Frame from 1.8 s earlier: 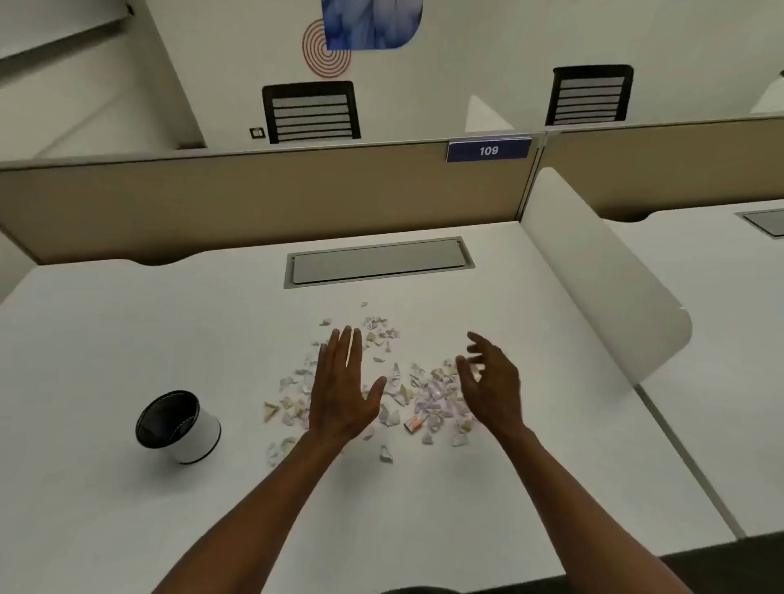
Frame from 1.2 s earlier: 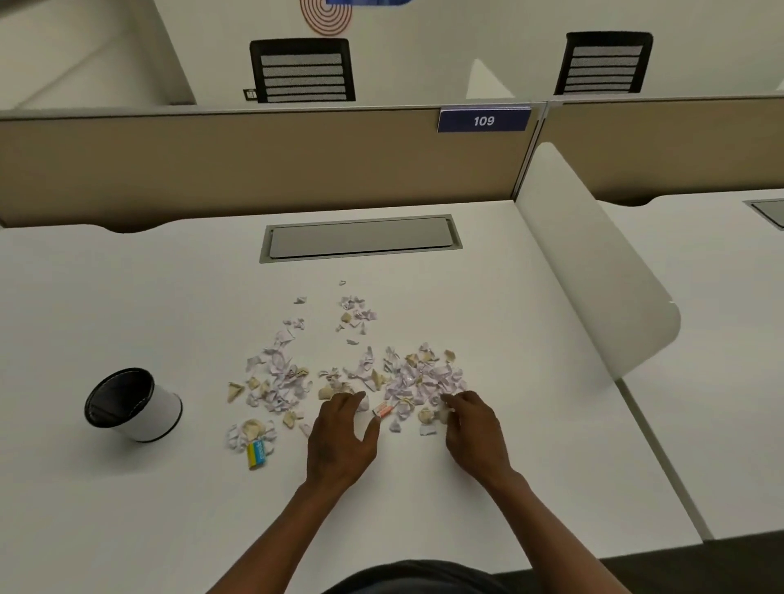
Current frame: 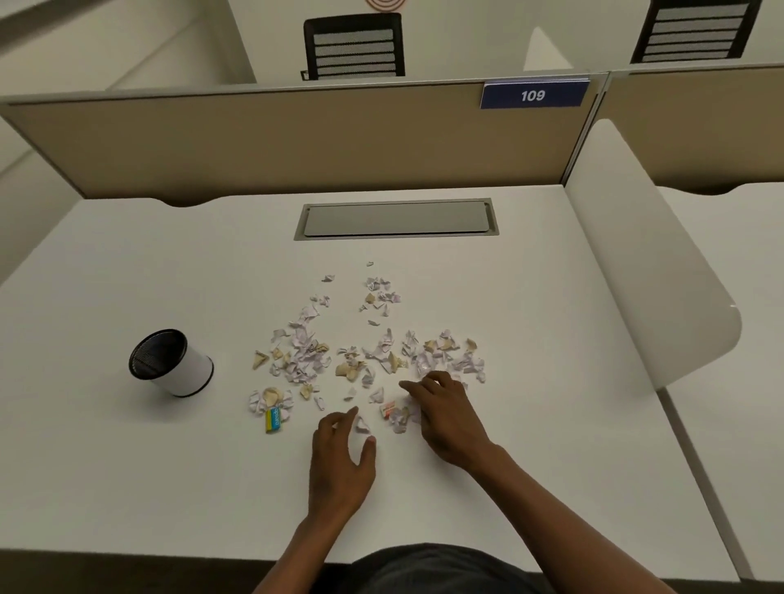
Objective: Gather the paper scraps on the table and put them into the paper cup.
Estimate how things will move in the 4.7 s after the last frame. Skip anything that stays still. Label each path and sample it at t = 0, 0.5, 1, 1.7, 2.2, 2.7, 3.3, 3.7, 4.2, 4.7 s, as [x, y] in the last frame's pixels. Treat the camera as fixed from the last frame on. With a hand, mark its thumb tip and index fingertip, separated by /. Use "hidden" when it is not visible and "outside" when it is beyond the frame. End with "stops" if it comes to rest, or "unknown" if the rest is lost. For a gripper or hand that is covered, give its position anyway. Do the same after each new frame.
bunch of paper scraps with orange piece: [397, 414] [433, 411] [420, 415] [416, 418] [389, 406] [267, 351] [145, 339] [151, 345] [165, 364] [165, 364]
left hand: [374, 439]/[355, 407] [407, 406]/[400, 380] [418, 442]/[394, 375] [414, 435]/[412, 398] [385, 419]/[377, 390] [252, 369]/[240, 342] [133, 352]/[117, 336] [148, 363]/[138, 345] [115, 341]/[121, 333] [178, 392]/[187, 385]
right hand: [427, 408]/[404, 380] [500, 416]/[483, 393] [438, 410]/[453, 371] [409, 439]/[413, 401] [382, 422]/[389, 398] [255, 370]/[259, 348] [134, 355]/[142, 334] [144, 358]/[135, 338] [153, 344]/[140, 340] [258, 358]/[248, 357]

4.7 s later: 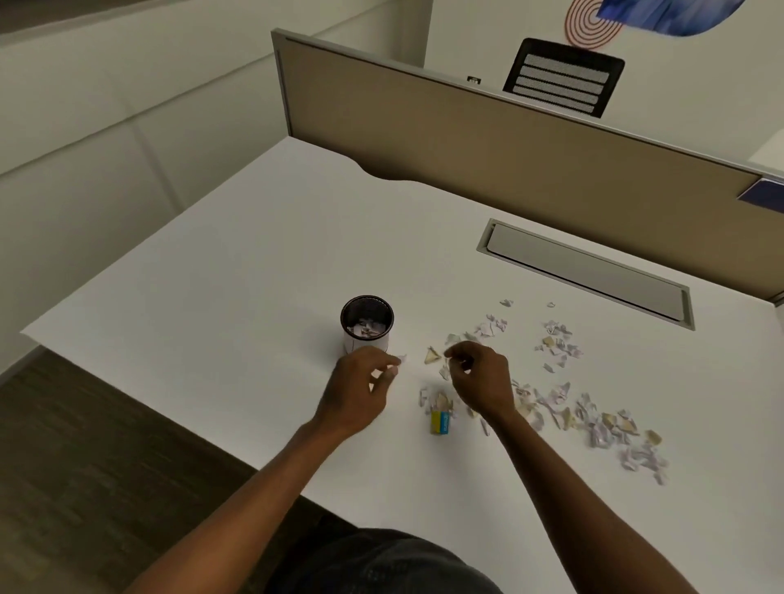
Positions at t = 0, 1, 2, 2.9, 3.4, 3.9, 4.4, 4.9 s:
bunch of paper scraps with blue-yellow piece: [439, 409] [446, 416] [450, 422] [444, 427] [451, 428] [447, 429] [444, 424] [419, 341]
left hand: [391, 367]/[397, 362] [418, 414]/[415, 385] [423, 413]/[418, 385] [434, 416]/[431, 387] [435, 467]/[434, 386] [445, 448]/[448, 397] [443, 441]/[436, 415] [421, 362]/[413, 339]
right hand: [456, 363]/[445, 357] [485, 415]/[477, 379] [513, 425]/[500, 389] [469, 420]/[465, 377] [466, 466]/[497, 398] [438, 456]/[452, 401] [442, 433]/[451, 430] [414, 354]/[421, 344]

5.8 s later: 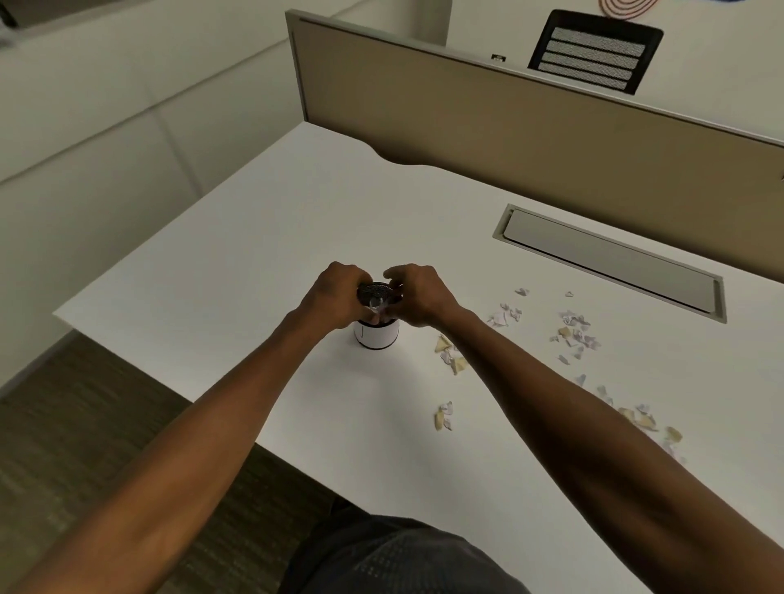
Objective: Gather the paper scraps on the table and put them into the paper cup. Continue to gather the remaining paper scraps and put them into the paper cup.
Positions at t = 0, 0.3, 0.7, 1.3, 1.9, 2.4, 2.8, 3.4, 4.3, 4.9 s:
bunch of white and tan paper scraps: [451, 354] [451, 354] [451, 354] [477, 355] [452, 392] [460, 410] [444, 420] [439, 424] [442, 385] [398, 285]
left hand: [381, 321]/[370, 299] [393, 316]/[386, 298] [438, 382]/[435, 368] [456, 368]/[466, 348] [432, 382]/[439, 359] [455, 390]/[462, 368] [432, 387]/[437, 368] [435, 440]/[438, 391] [438, 394]/[437, 379] [388, 290]/[387, 274]
right hand: [383, 311]/[391, 273] [414, 296]/[410, 281] [492, 384]/[481, 354] [489, 396]/[474, 370] [479, 378]/[467, 354] [501, 397]/[483, 374] [477, 419]/[469, 400] [441, 450]/[448, 398] [438, 395]/[441, 382] [392, 294]/[396, 280]

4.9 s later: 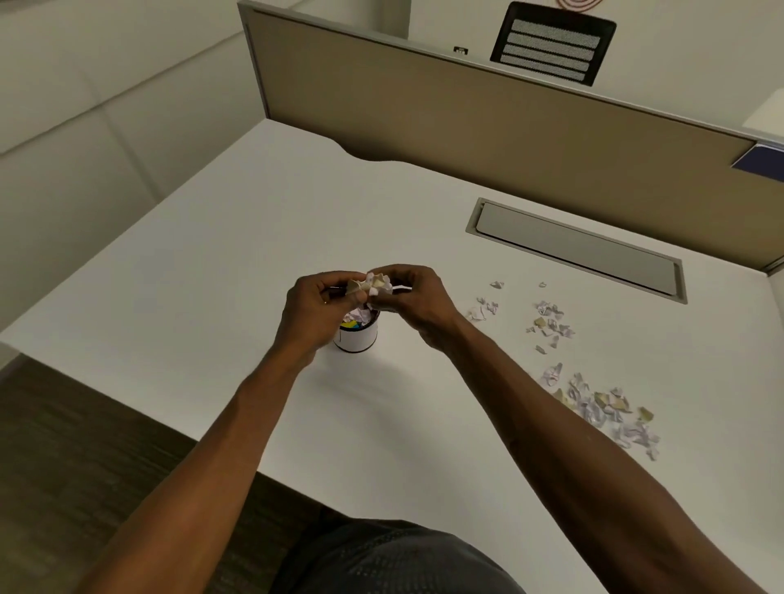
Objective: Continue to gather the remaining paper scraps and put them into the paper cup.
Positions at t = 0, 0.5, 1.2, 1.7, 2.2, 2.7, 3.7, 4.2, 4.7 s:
bunch of white and tan paper scraps: [374, 287] [358, 304] stops
small bunch of white paper scraps: [484, 307] [484, 307] [484, 307] [484, 307] [484, 307] [484, 307] [477, 309] [462, 319] [459, 323]
left hand: [364, 293]/[362, 276] [356, 318]/[355, 294] [356, 324]/[351, 305] [356, 383]/[365, 378] [372, 328]/[375, 321] [369, 310]/[373, 300] [441, 369]/[429, 331] [442, 369]/[429, 331] [439, 345]/[429, 307]
right hand: [368, 297]/[371, 282] [376, 320]/[361, 289] [392, 312]/[380, 294] [448, 397]/[443, 385] [446, 409]/[444, 394] [448, 412]/[444, 399] [511, 297]/[506, 270] [484, 329]/[470, 306] [458, 345]/[470, 302]

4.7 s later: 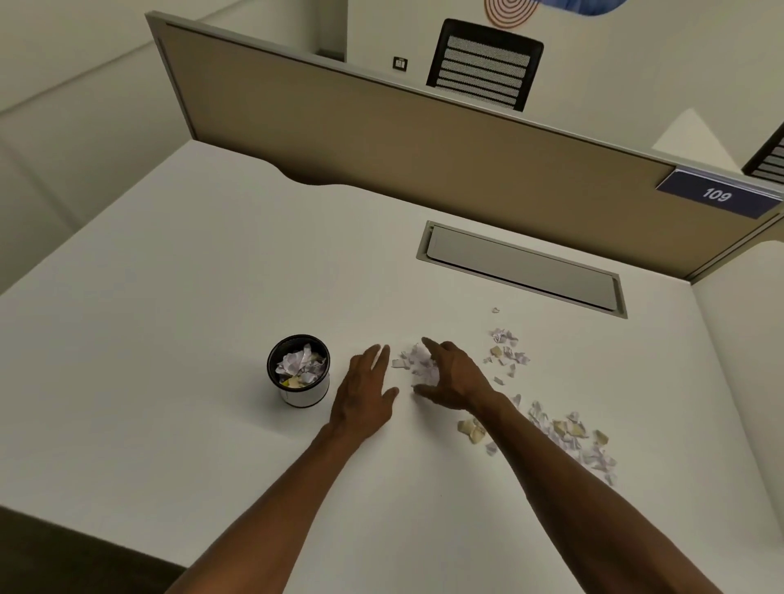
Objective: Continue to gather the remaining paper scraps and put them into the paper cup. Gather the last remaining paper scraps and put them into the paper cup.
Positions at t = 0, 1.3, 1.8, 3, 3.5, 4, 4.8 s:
small bunch of white paper scraps: [416, 364] [350, 350] [298, 365] stops
large bunch of white and tan paper scraps: [505, 352] [505, 352] [505, 352] [505, 352] [500, 361] [504, 368] [474, 413]
left hand: [396, 389]/[384, 348] [339, 354]/[353, 342] [290, 365]/[287, 351] [415, 399]/[406, 363] stops
right hand: [416, 386]/[425, 338] [346, 357]/[346, 347] [319, 376]/[294, 352] [525, 335]/[522, 313] [505, 334]/[499, 318] [531, 373]/[519, 350] [501, 424]/[485, 387]

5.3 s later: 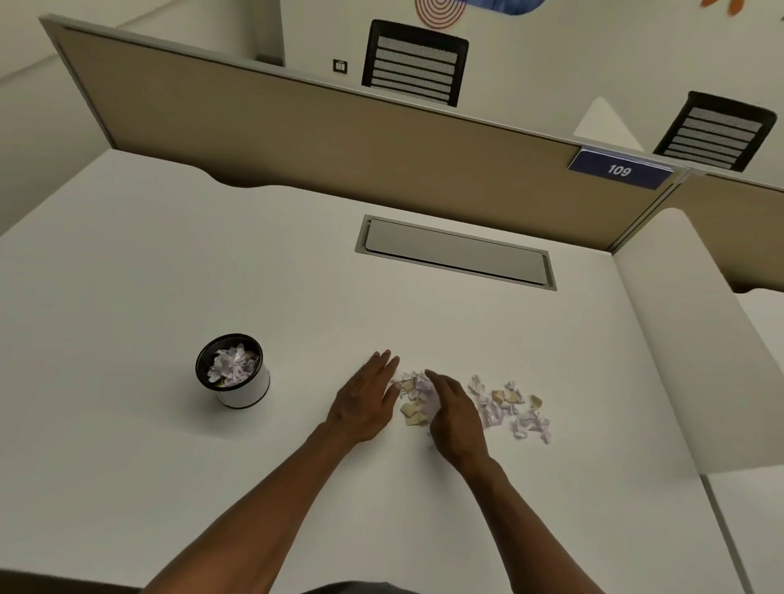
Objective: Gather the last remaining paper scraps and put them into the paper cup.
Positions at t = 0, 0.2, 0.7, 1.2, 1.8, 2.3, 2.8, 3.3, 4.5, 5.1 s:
large bunch of white and tan paper scraps: [416, 398] [418, 401] [439, 418] [424, 413] [423, 413] [418, 414] [402, 411] [300, 353] [214, 376] [214, 376]
left hand: [396, 384]/[393, 357] [400, 393]/[399, 366] [418, 394]/[420, 365] [404, 395]/[401, 361] [409, 454]/[413, 377] [410, 432]/[409, 385] [387, 414]/[393, 416] [301, 362]/[303, 342] [216, 364]/[217, 338] [278, 364]/[275, 343]
right hand: [447, 419]/[430, 373] [460, 405]/[450, 362] [469, 425]/[471, 394] [416, 452]/[465, 403] [407, 455]/[446, 383] [407, 441]/[420, 398] [396, 423]/[406, 420] [307, 372]/[310, 356] [328, 357]/[297, 331] [471, 448]/[456, 424]

